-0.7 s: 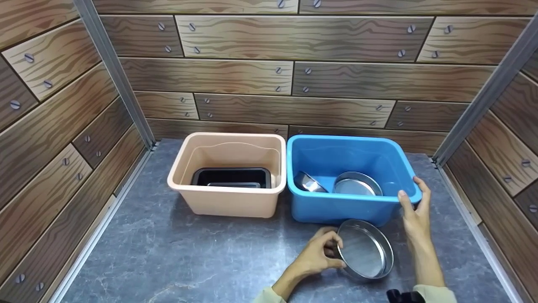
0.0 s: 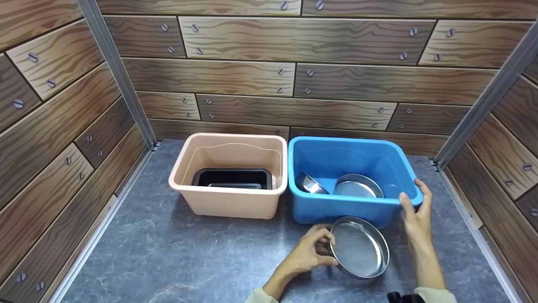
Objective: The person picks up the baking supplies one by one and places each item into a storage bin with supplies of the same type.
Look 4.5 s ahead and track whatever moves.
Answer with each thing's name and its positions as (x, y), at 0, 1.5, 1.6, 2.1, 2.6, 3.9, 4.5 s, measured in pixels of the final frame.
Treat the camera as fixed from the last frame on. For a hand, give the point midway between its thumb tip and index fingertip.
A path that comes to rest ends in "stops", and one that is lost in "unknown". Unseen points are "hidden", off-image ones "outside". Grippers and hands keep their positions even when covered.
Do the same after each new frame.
round steel mesh sieve: (359, 247) (371, 239) (372, 233) (372, 214) (360, 185) (339, 170) (334, 171)
left hand: (341, 256) (347, 247) (346, 243) (347, 229) (343, 205) (330, 184) (331, 182)

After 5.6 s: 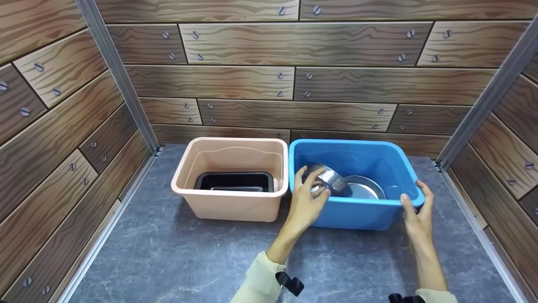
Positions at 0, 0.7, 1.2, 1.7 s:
left hand: (333, 183) (333, 182) (328, 186) (306, 193)

